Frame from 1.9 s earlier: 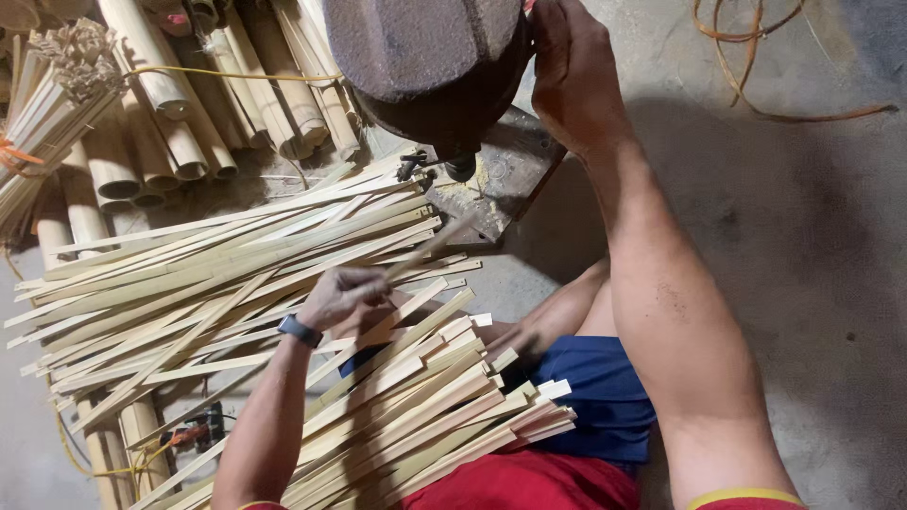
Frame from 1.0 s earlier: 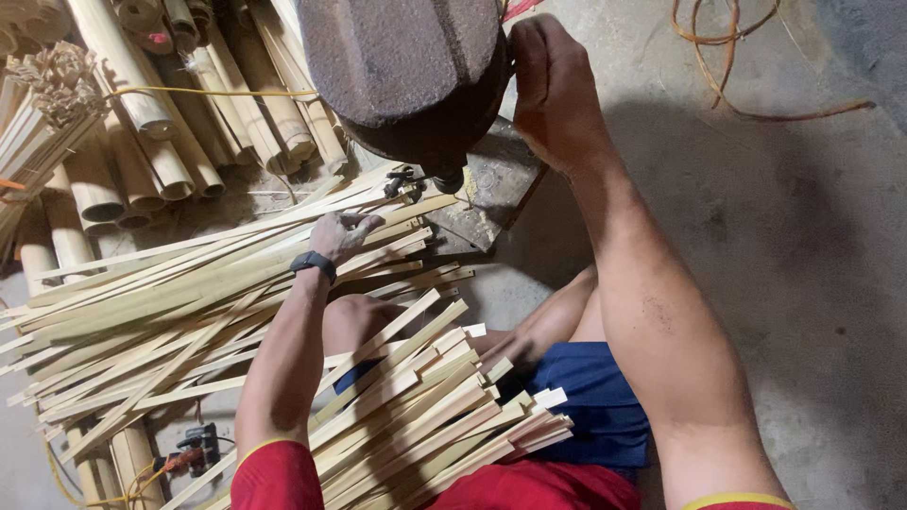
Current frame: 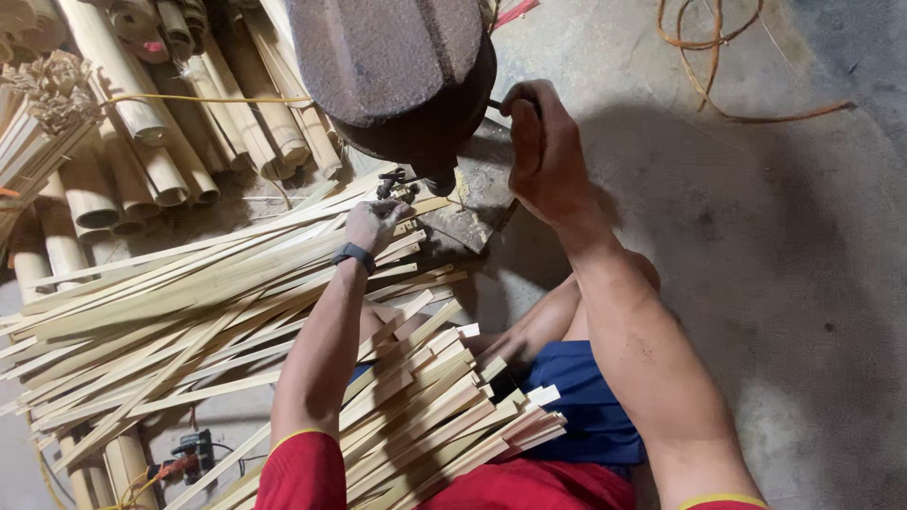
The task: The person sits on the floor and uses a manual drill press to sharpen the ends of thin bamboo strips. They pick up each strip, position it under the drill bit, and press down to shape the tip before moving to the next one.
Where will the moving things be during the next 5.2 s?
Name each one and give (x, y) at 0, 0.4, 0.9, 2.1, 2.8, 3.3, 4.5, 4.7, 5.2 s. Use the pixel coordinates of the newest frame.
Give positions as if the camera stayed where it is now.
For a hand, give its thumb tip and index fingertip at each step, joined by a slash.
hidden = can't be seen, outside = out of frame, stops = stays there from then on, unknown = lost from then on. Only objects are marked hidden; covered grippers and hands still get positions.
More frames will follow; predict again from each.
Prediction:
drill press feed lever: (507, 108) (503, 118) (502, 58) (502, 70) (502, 68) (501, 69) (505, 117) (507, 70) (504, 55)
thin bamboo strip: (361, 348) (361, 348) (361, 348) (222, 293) (230, 269) (226, 278) (224, 282) (223, 286) hidden
left hand: (405, 207)/(402, 206) (404, 207)/(400, 203) (396, 210)/(394, 205) (396, 231)/(393, 222) (402, 222)/(400, 215) (407, 221)/(405, 214) (409, 221)/(405, 215) (409, 224)/(405, 217) (391, 353)/(390, 336)
right hand: (517, 105)/(505, 107) (517, 123)/(506, 122) (501, 30)/(488, 55) (500, 44)/(496, 63) (501, 40)/(497, 56) (503, 45)/(495, 63) (521, 118)/(512, 118) (507, 43)/(499, 64) (507, 25)/(497, 54)

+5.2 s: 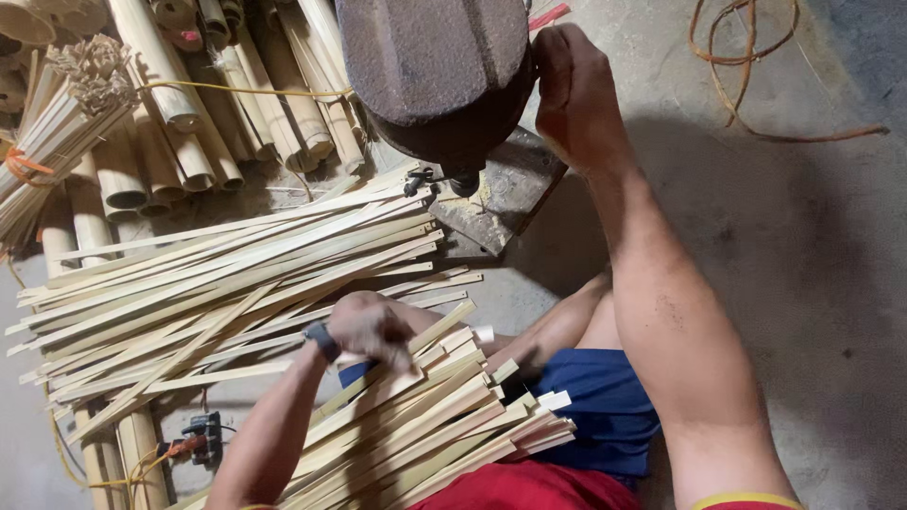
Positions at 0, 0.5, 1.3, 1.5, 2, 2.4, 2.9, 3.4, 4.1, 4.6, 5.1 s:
drill press feed lever: (541, 69) (544, 76) (539, 84) (541, 85) (541, 118) (538, 123) (536, 130) (540, 64) (556, 56) (541, 80) (543, 76)
thin bamboo strip: (333, 425) (307, 353) (248, 286) (248, 281) (253, 279) (253, 276) (253, 274) (248, 276) hidden hidden hidden
thin bamboo strip: hidden hidden hidden hidden hidden hidden hidden hidden (306, 413) (236, 344) (241, 291)
left hand: (405, 354)/(404, 338) (386, 297)/(406, 271) (413, 232)/(408, 224) (414, 230)/(409, 223) (417, 228)/(415, 221) (428, 224)/(431, 215) (429, 223)/(432, 216) (419, 222)/(418, 214) (388, 350)/(399, 338) (419, 290)/(421, 278) (415, 231)/(414, 225)
right hand: (548, 41)/(533, 68) (544, 49)/(534, 69) (544, 56)/(535, 76) (544, 58)/(538, 74) (554, 109)/(543, 111) (548, 118)/(540, 123) (551, 138)/(540, 137) (552, 43)/(532, 56) (560, 47)/(544, 49) (543, 54)/(519, 39) (545, 53)/(527, 49)

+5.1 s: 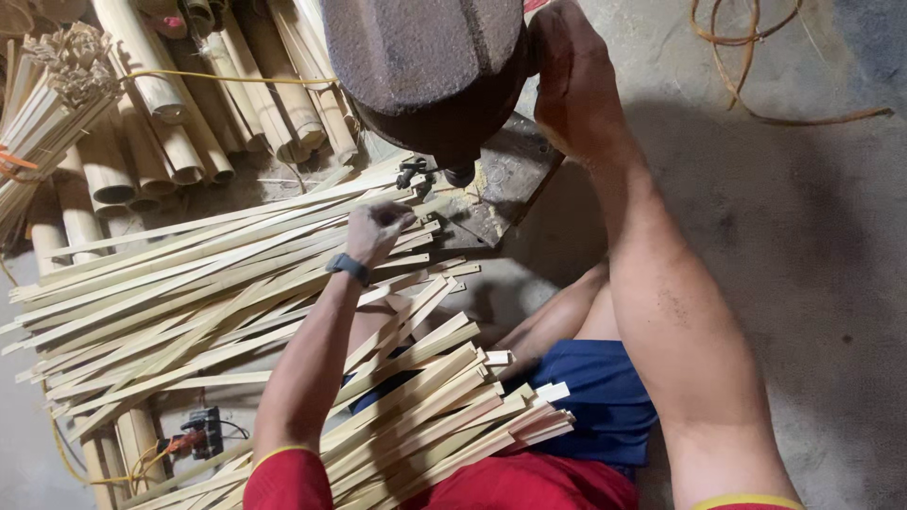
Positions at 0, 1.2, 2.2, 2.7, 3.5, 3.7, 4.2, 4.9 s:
drill press feed lever: (539, 54) (540, 97) (536, 112) (542, 66) (531, 78) (533, 81) (531, 51) (531, 108)
thin bamboo strip: (234, 280) (251, 263) (249, 262) (209, 260) (243, 266) stops
left hand: (411, 218)/(410, 212) (432, 205)/(429, 192) (434, 206)/(429, 188) (379, 223)/(371, 209) (409, 220)/(408, 209) (408, 218)/(408, 206) (410, 211)/(409, 203) (413, 210)/(409, 205)
right hand: (540, 28)/(522, 25) (553, 89)/(543, 93) (559, 118)/(546, 118) (547, 44)/(535, 63) (540, 58)/(530, 70) (541, 61)/(530, 68) (536, 21)/(531, 46) (554, 107)/(540, 112)

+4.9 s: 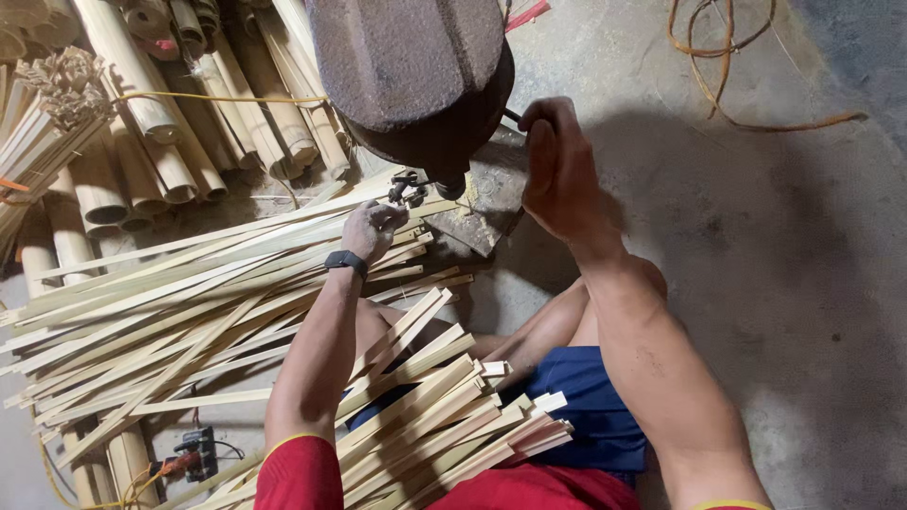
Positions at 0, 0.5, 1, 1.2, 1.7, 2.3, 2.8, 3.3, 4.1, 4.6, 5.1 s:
drill press feed lever: (519, 120) (521, 63) (512, 49) (524, 49) (525, 48) (519, 57) (521, 105) (520, 115) (527, 76) (523, 67) (521, 68)
thin bamboo strip: hidden hidden (322, 390) (275, 382) (247, 309) (236, 273) (235, 273) (235, 271) (238, 272) hidden hidden
thin bamboo strip: hidden hidden hidden (254, 388) (254, 388) (254, 388) (254, 388) (254, 388) (254, 388) (254, 388) (264, 329)
left hand: (405, 219)/(401, 214) (403, 221)/(404, 213) (387, 308)/(391, 298) (382, 301)/(389, 289) (414, 250)/(419, 236) (415, 219)/(415, 211) (417, 218)/(415, 211) (417, 215)/(415, 209) (418, 219)/(416, 211) (380, 346)/(381, 325) (379, 285)/(387, 263)
right hand: (540, 119)/(527, 123) (527, 36)/(517, 53) (496, 29)/(495, 24) (508, 28)/(497, 15) (527, 18)/(510, 26) (520, 33)/(507, 35) (541, 90)/(526, 100) (540, 115)/(526, 117) (536, 62)/(521, 78) (527, 46)/(522, 65) (530, 51)/(517, 63)

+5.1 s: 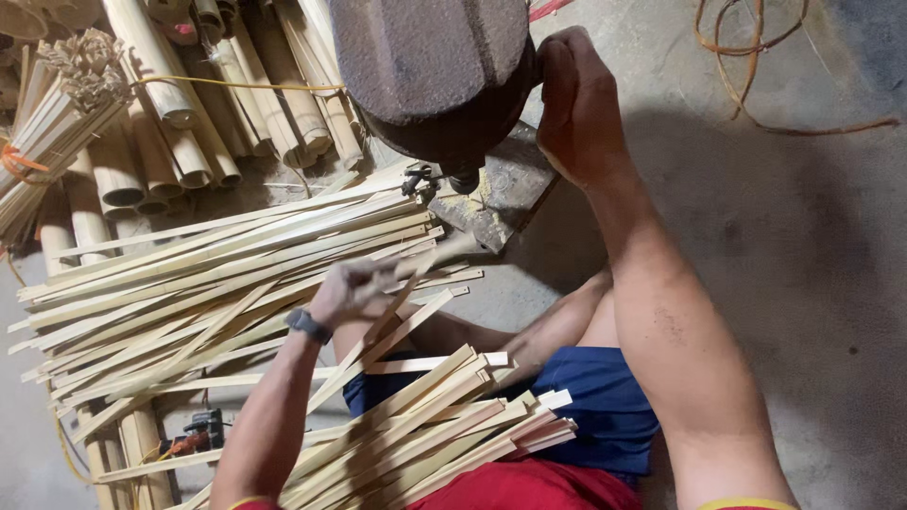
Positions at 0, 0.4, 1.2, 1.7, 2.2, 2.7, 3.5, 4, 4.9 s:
drill press feed lever: (543, 71) (542, 75) (539, 116) (539, 124) (537, 61) (543, 63) (540, 72) (540, 74) (537, 117)
thin bamboo strip: (276, 323) (249, 273) (252, 266) (252, 263) (244, 266) hidden hidden hidden hidden
thin bamboo strip: hidden (344, 370) (344, 370) (344, 370) (344, 370) (322, 371) (265, 308) (252, 270) (252, 269)
left hand: (389, 283)/(398, 261) (397, 227)/(394, 218) (407, 220)/(405, 212) (427, 209)/(422, 206) (407, 208)/(402, 201) (384, 291)/(390, 279) (427, 253)/(424, 247) (414, 223)/(411, 216) (419, 223)/(416, 216)
right hand: (553, 53)/(538, 66) (551, 56)/(536, 68) (559, 112)/(546, 116) (562, 132)/(547, 130) (547, 34)/(541, 57) (551, 35)/(541, 59) (550, 47)/(543, 66) (547, 51)/(538, 69) (557, 112)/(543, 117)

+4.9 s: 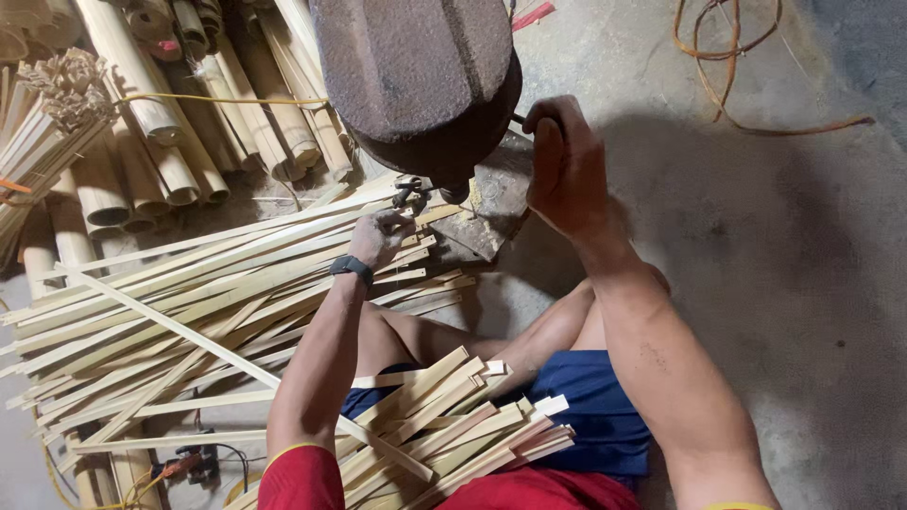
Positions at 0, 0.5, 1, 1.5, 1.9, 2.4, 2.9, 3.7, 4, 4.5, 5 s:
drill press feed lever: (526, 123) (526, 132) (524, 64) (529, 66) (524, 77) (532, 81) (526, 82) (528, 90) (531, 112) (526, 126) (522, 51)
thin bamboo strip: (244, 368) (244, 368) (244, 368) (244, 368) (210, 381) (255, 301) (252, 283) (246, 273) (248, 268) (246, 270) (241, 279)
left hand: (412, 229)/(409, 222) (413, 229)/(410, 222) (400, 235)/(395, 230) (323, 409)/(337, 375) (320, 436)/(333, 406) (358, 300)/(371, 291) (398, 233)/(390, 228) (399, 219)/(395, 214) (401, 217)/(396, 211) (398, 218)/(396, 212) (386, 222)/(380, 214)
right hand: (545, 117)/(532, 123) (549, 144)/(536, 142) (529, 38)/(521, 53) (532, 43)/(529, 63) (529, 56)/(523, 73) (536, 60)/(525, 72) (532, 64)/(524, 75) (542, 70)/(528, 83) (553, 102)/(537, 108) (553, 133)/(533, 133) (520, 22)/(520, 45)

